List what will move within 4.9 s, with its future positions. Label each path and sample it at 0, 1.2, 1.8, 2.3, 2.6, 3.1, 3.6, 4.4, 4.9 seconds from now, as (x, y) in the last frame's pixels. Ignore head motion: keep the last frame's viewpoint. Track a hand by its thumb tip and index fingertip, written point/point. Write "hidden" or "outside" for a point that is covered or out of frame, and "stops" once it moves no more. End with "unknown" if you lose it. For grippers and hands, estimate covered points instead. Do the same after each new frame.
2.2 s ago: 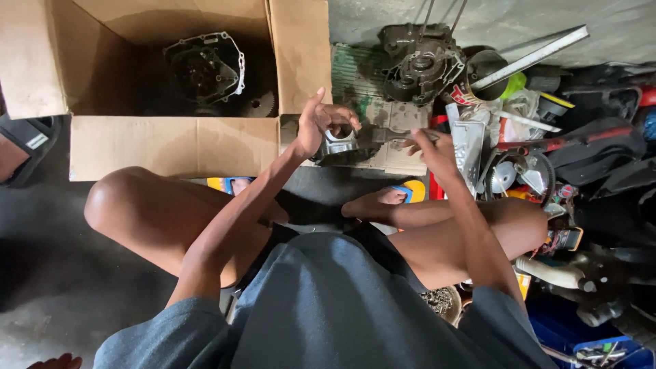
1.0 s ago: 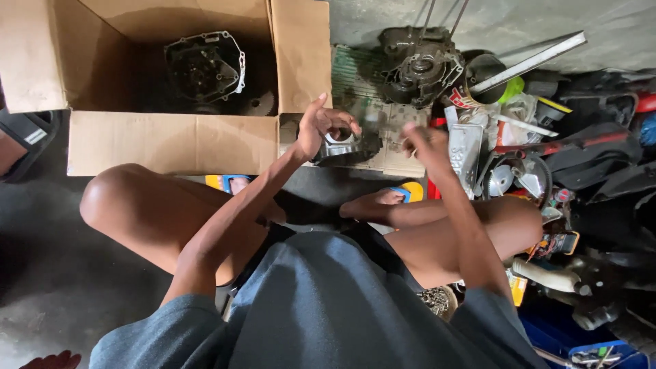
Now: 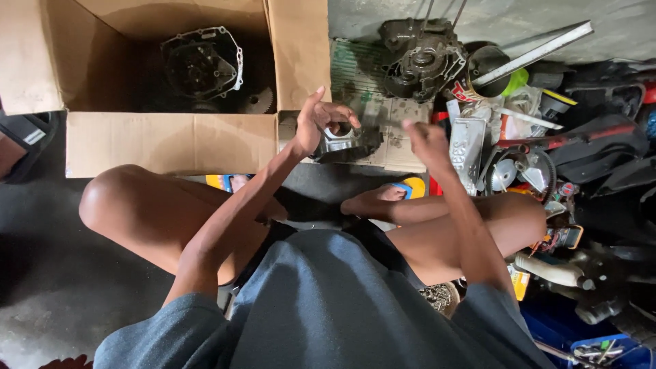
dirty flat paintbrush: (395, 126) (418, 116) (406, 127) (424, 121) (395, 132) (403, 133) (406, 129) (431, 125) (401, 124)
right hand: (403, 124)/(409, 146) (429, 114)/(429, 128) (427, 123)/(432, 145) (429, 122)/(440, 138) (412, 129)/(421, 142) (413, 129)/(419, 145) (419, 125)/(423, 142) (437, 114)/(444, 136) (418, 122)/(426, 147)

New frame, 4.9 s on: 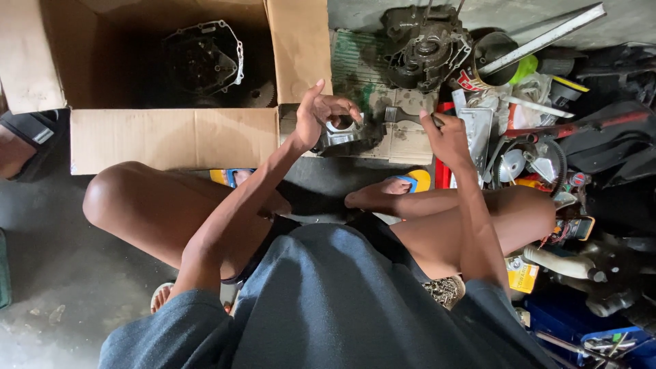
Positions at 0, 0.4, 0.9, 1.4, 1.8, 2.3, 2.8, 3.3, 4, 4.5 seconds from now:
dirty flat paintbrush: (405, 116) (395, 127) (403, 129) (400, 124) (427, 120) (406, 123) (428, 121) (410, 119) (424, 119) (406, 123)
left hand: (317, 83)/(354, 112) (322, 89)/(353, 113) (320, 88)/(354, 113) (316, 81)/(352, 111) (319, 81)/(354, 112) (319, 84)/(353, 112) (319, 83)/(353, 112) (318, 79)/(352, 109) (313, 72)/(351, 104) (299, 67)/(341, 96)
right hand: (423, 114)/(431, 140) (419, 120)/(427, 146) (411, 128)/(420, 140) (427, 117)/(433, 143) (437, 116)/(448, 132) (427, 116)/(431, 140) (440, 116)/(449, 134) (436, 115)/(436, 136) (437, 119)/(443, 131) (418, 120)/(426, 140)

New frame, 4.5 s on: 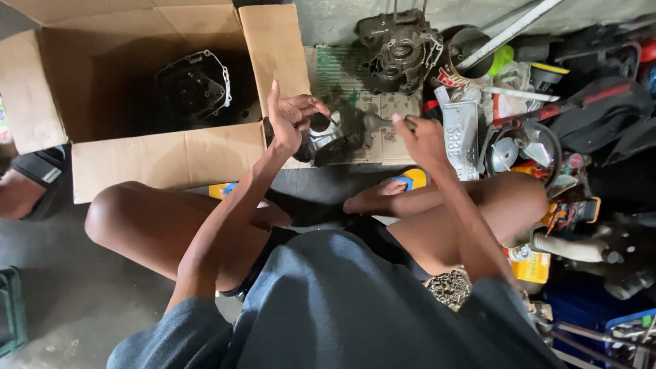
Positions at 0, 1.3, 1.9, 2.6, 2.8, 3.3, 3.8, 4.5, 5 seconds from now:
dirty flat paintbrush: (383, 123) (402, 109) (389, 104) (393, 131) (374, 146) (356, 129) (346, 147) (368, 150) (344, 139)
left hand: (273, 83)/(317, 105) (282, 96)/(319, 109) (282, 97)/(319, 107) (264, 65)/(284, 77) (259, 66)/(282, 74) (266, 64)/(287, 75) (263, 64)/(285, 70) (282, 80)/(304, 94) (272, 74)/(291, 79)
right hand: (394, 119)/(405, 137) (412, 104)/(414, 128) (394, 107)/(407, 118) (417, 135)/(413, 141) (383, 153)/(377, 154) (352, 137)/(350, 151) (345, 153)/(349, 158) (371, 159)/(372, 164) (343, 148)/(342, 145)

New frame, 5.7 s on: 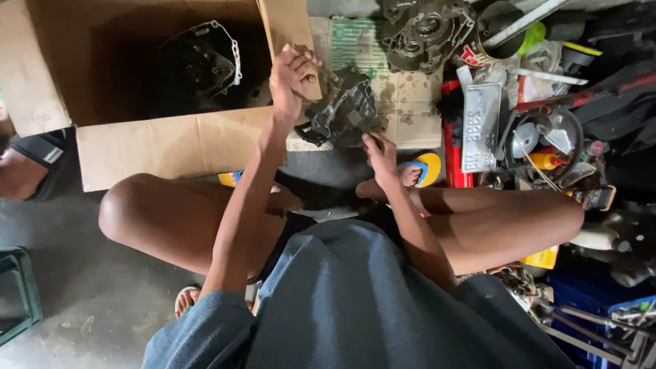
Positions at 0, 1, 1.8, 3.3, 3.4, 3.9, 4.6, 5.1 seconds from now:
dirty flat paintbrush: (363, 126) (381, 127) (388, 122) (378, 113) (383, 117) (372, 103) (380, 118) (371, 135)
left hand: (286, 49)/(304, 56) (291, 47)/(309, 50) (289, 44)/(305, 50) (291, 44)/(309, 48) (291, 45)/(309, 49) (294, 48)/(309, 51) (301, 49)/(315, 57) (293, 46)/(308, 53)
right hand: (367, 137)/(364, 135) (387, 137)/(390, 137) (400, 124)/(402, 132) (389, 117)/(398, 125) (395, 122)/(399, 123) (377, 116)/(379, 123) (391, 134)/(392, 134) (372, 141)/(373, 137)

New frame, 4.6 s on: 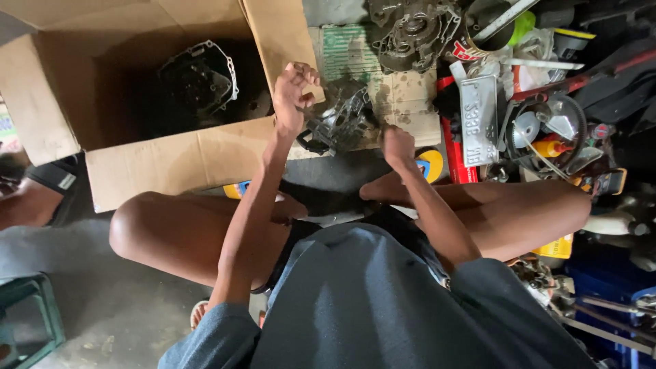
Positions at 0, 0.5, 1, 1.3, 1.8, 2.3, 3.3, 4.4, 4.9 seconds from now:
dirty flat paintbrush: (377, 124) (369, 142) (371, 128) (385, 131) (368, 144) (368, 151) (359, 137) (348, 145) (400, 119)
right hand: (390, 139)/(391, 139) (371, 147)/(372, 144) (377, 136)/(376, 135) (385, 134)/(394, 144) (371, 150)/(387, 149) (375, 154)/(380, 154) (356, 140)/(356, 151) (346, 152)/(347, 150) (399, 131)/(402, 126)

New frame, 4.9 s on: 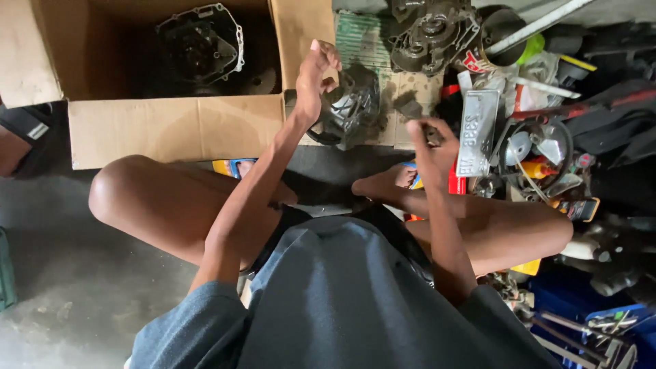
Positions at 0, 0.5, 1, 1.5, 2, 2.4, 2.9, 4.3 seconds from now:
dirty flat paintbrush: (416, 116) (387, 107) (376, 108) (381, 112) (400, 86) (407, 80) (450, 72) (437, 56)
greasy crankcase half with studs and shiny cylinder opening: (346, 108) (342, 106) (344, 108) (343, 110) (349, 111) (357, 117) (362, 117) (361, 112)
left hand: (315, 46)/(330, 57) (331, 53)/(347, 74) (333, 55)/(350, 74) (326, 53)/(338, 71) (330, 60)/(346, 77) (338, 74)/(352, 88) (341, 80)/(356, 86) (343, 76)/(362, 83)
right hand: (413, 128)/(417, 123) (404, 101)/(398, 106) (383, 99)/(379, 108) (388, 100)/(385, 108) (414, 77)/(407, 93) (419, 67)/(414, 87) (450, 76)/(451, 71) (432, 56)/(437, 52)

